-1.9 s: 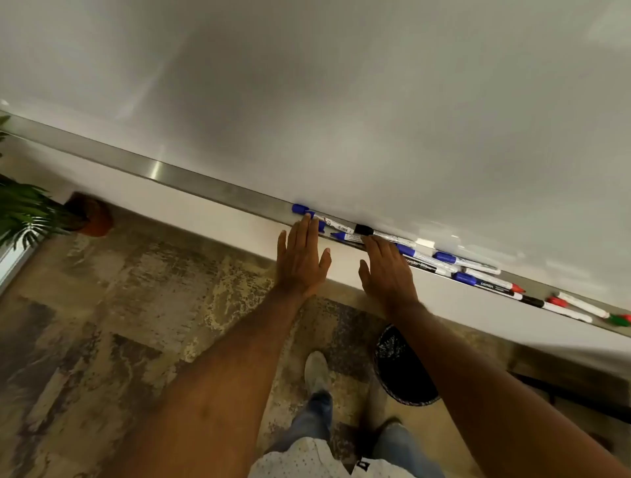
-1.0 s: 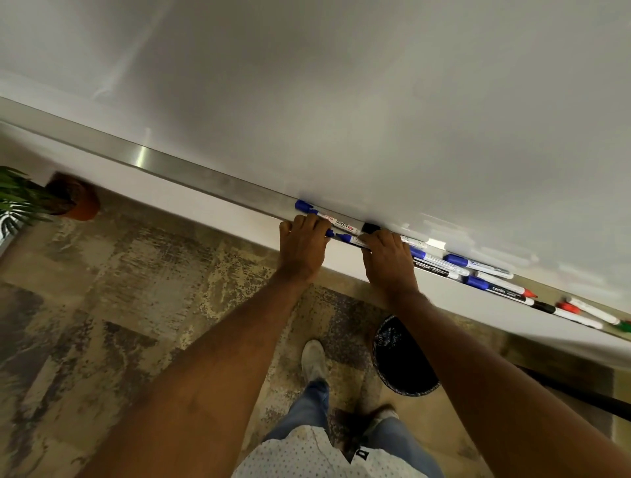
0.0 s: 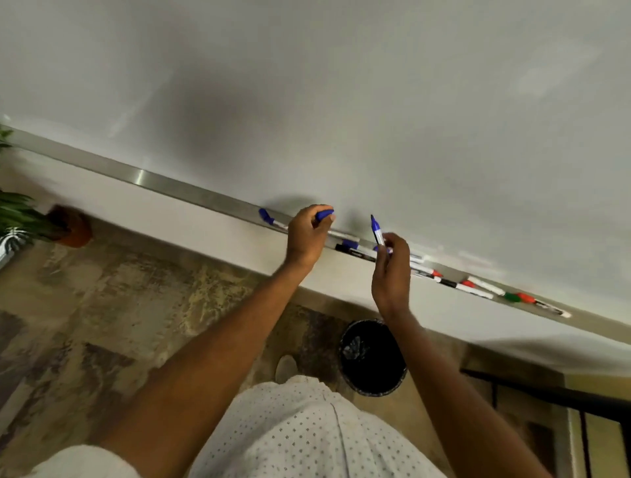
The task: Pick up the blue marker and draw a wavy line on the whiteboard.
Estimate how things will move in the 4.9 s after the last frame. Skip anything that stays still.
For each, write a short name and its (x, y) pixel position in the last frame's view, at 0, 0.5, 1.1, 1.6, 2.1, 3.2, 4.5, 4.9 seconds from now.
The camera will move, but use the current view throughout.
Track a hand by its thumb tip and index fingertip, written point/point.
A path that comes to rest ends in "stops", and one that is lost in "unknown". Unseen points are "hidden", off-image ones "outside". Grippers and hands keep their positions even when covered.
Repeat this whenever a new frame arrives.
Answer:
blue marker with white barrel: (379, 236) (593, 217) outside hidden outside outside (475, 243) (416, 243)
blue marker cap: (324, 214) (526, 176) outside outside outside outside (414, 210) (382, 211)
left hand: (334, 216)/(334, 211) (532, 175)/(524, 182) unknown
right hand: (389, 248)/(388, 240) (599, 231)/(608, 227) unknown

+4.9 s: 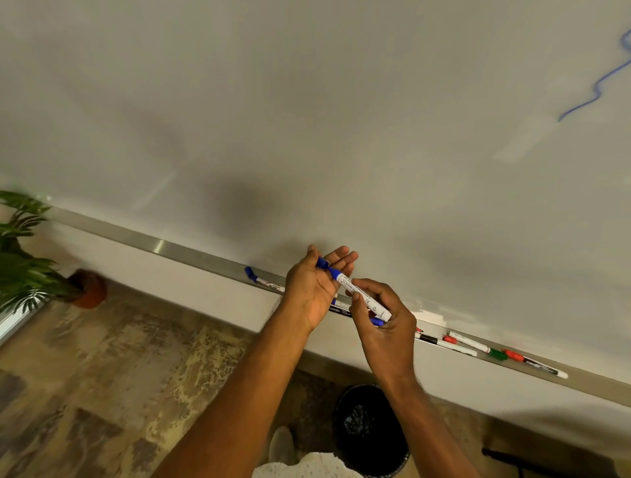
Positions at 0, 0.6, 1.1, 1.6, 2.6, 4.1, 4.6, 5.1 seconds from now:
blue marker with white barrel: (359, 293) (322, 290) (295, 297) (261, 302) (234, 279) (225, 275) stops
blue marker cap: (323, 264) (298, 268) (273, 280) (233, 288) (209, 267) stops
blue marker with grey and white barrel: (270, 285) (270, 285) (270, 285) (270, 285) (270, 285) (264, 283) (274, 281) (333, 286)
blue marker cap: (249, 273) (249, 273) (249, 273) (249, 273) hidden hidden (254, 271) (300, 266)
left hand: (313, 249)/(336, 254) (290, 255)/(292, 257) (262, 271)/(266, 272) (229, 285)/(227, 281) (206, 286)/(197, 266) (246, 284)/(250, 273) (246, 279)/(249, 268) (307, 270)/(306, 263)
right hand: (355, 299)/(353, 282) (314, 294)/(315, 285) (279, 295)/(278, 290) (254, 303)/(250, 293) (229, 277)/(227, 273) (269, 286)/(268, 280) (276, 288)/(277, 283) (338, 296)/(341, 291)

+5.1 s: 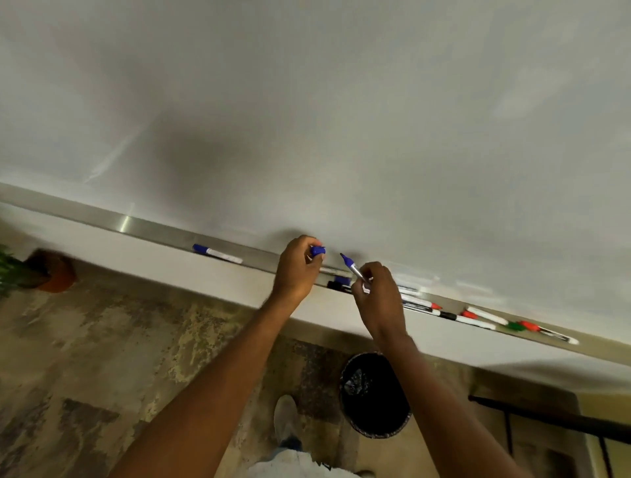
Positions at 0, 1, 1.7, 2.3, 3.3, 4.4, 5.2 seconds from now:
blue marker with grey and white barrel: (357, 272) outside hidden hidden outside outside (502, 317)
blue marker cap: (317, 251) outside outside outside outside outside (414, 264)
left hand: (326, 256)/(324, 247) outside unknown
right hand: (362, 282)/(366, 277) outside unknown

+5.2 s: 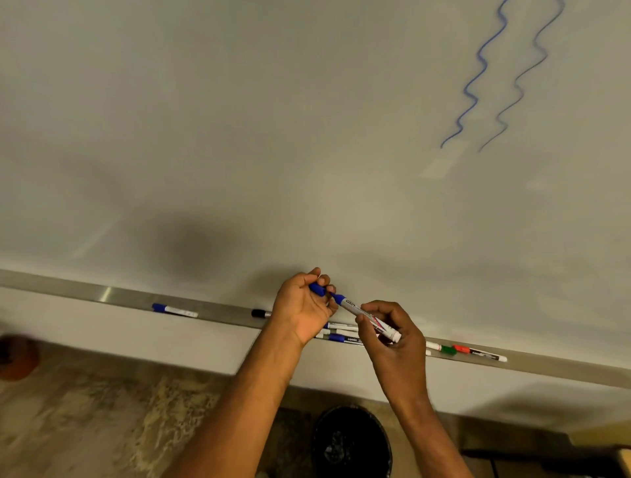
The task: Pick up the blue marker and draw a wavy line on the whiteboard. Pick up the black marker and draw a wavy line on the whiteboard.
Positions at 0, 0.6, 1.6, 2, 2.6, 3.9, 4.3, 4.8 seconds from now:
blue marker with grey and white barrel: (368, 317) (331, 315) (246, 328) (223, 325) (196, 322) (183, 309) stops
blue marker cap: (317, 289) (302, 298) (223, 316) (199, 313) (172, 314) (163, 305) stops
left hand: (318, 282)/(321, 276) (298, 285)/(306, 285) (215, 311)/(218, 312) (191, 310)/(192, 309) (169, 312)/(166, 311) (167, 315)/(156, 301) (198, 318)/(188, 301) (269, 340)/(269, 324)
right hand: (358, 321)/(360, 312) (324, 321)/(322, 305) (232, 327)/(232, 320) (207, 323)/(206, 315) (194, 320)/(192, 315) (193, 314)/(188, 302) (227, 325)/(222, 314) (295, 346)/(296, 333)

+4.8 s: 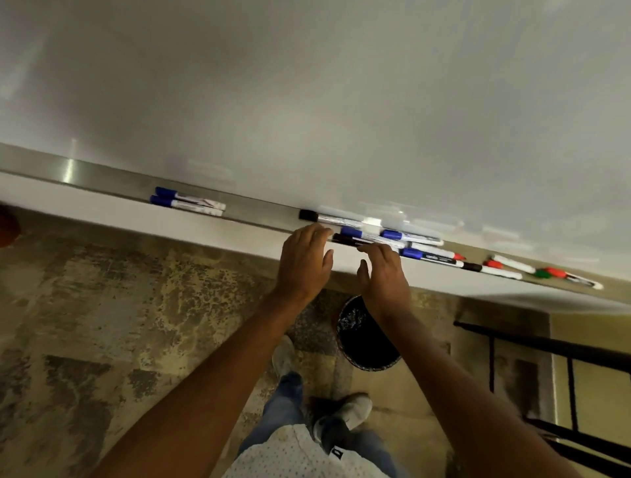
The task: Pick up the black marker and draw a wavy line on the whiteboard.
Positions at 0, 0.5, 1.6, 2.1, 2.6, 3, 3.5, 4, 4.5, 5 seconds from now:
black marker with black and white barrel: (363, 243) (363, 243) (374, 247) (488, 275) (565, 288) outside outside hidden hidden hidden
black marker cap: (340, 239) (340, 239) (350, 240) (476, 244) hidden hidden hidden hidden hidden hidden
left hand: (330, 255)/(328, 234) (347, 249)/(345, 230) (361, 245)/(361, 238) (505, 254)/(496, 261) outside outside outside unknown
right hand: (365, 265)/(364, 249) (379, 261)/(380, 243) (389, 258)/(388, 249) (500, 291)/(492, 278) outside outside outside unknown

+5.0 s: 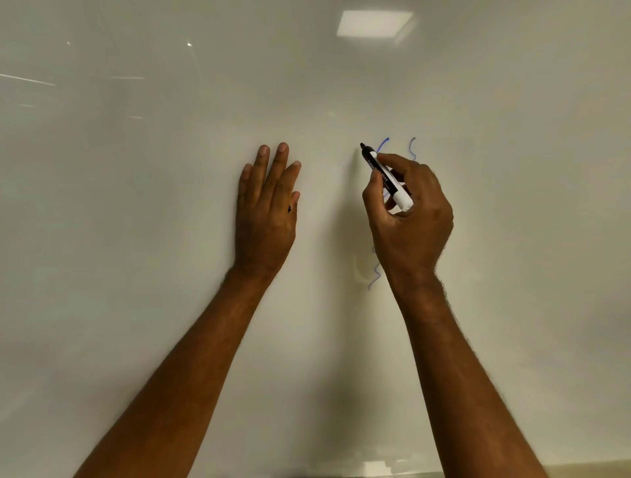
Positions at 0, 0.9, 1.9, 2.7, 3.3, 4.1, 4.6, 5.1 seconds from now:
black marker with black and white barrel: (387, 178) (381, 270) (414, 352) outside outside outside outside outside
black marker cap: (290, 209) (293, 214) (312, 296) (330, 457) outside outside outside outside
left hand: (293, 190)/(290, 162) (287, 192)/(291, 165) (323, 277)/(315, 291) (323, 450)/(336, 446) outside outside outside outside
right hand: (383, 173)/(386, 161) (379, 265)/(381, 253) (408, 355)/(411, 342) outside outside outside outside outside

